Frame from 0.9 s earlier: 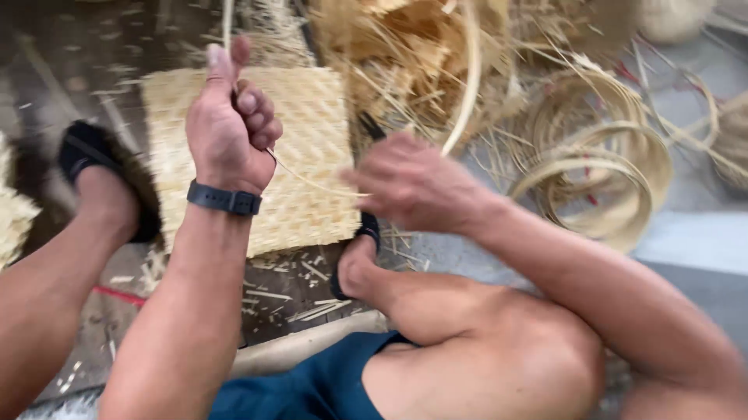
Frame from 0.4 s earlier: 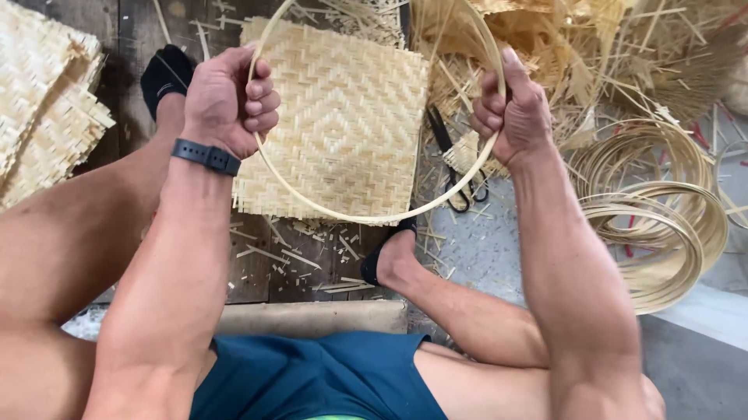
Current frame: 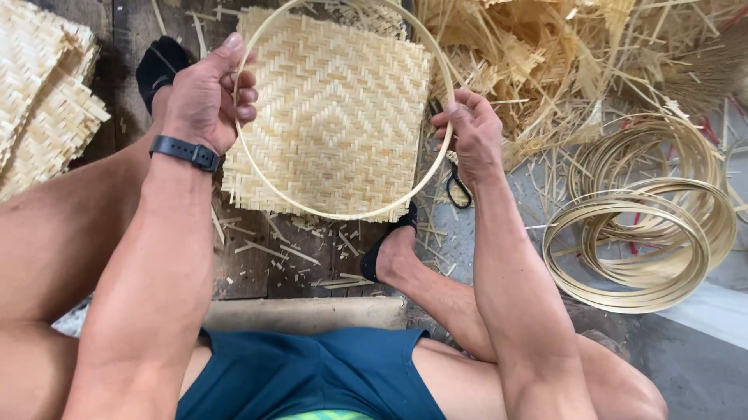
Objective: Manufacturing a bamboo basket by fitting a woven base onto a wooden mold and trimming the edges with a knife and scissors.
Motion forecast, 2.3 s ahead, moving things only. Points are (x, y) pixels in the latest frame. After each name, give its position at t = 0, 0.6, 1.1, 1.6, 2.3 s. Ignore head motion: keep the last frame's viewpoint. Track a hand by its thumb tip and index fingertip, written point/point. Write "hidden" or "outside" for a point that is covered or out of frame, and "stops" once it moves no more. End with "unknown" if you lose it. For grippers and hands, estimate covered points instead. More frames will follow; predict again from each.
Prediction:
round bamboo hoop: (344, 105) (333, 119) (335, 126) (334, 123) (352, 128)
left hand: (237, 42)/(250, 58) (256, 113)/(241, 98) (254, 121)/(243, 116) (258, 121)/(248, 118) (368, 55)/(363, 39)
right hand: (456, 101)/(450, 105) (414, 127)/(419, 119) (417, 125)/(425, 124) (413, 130)/(420, 129) (302, 210)/(309, 160)

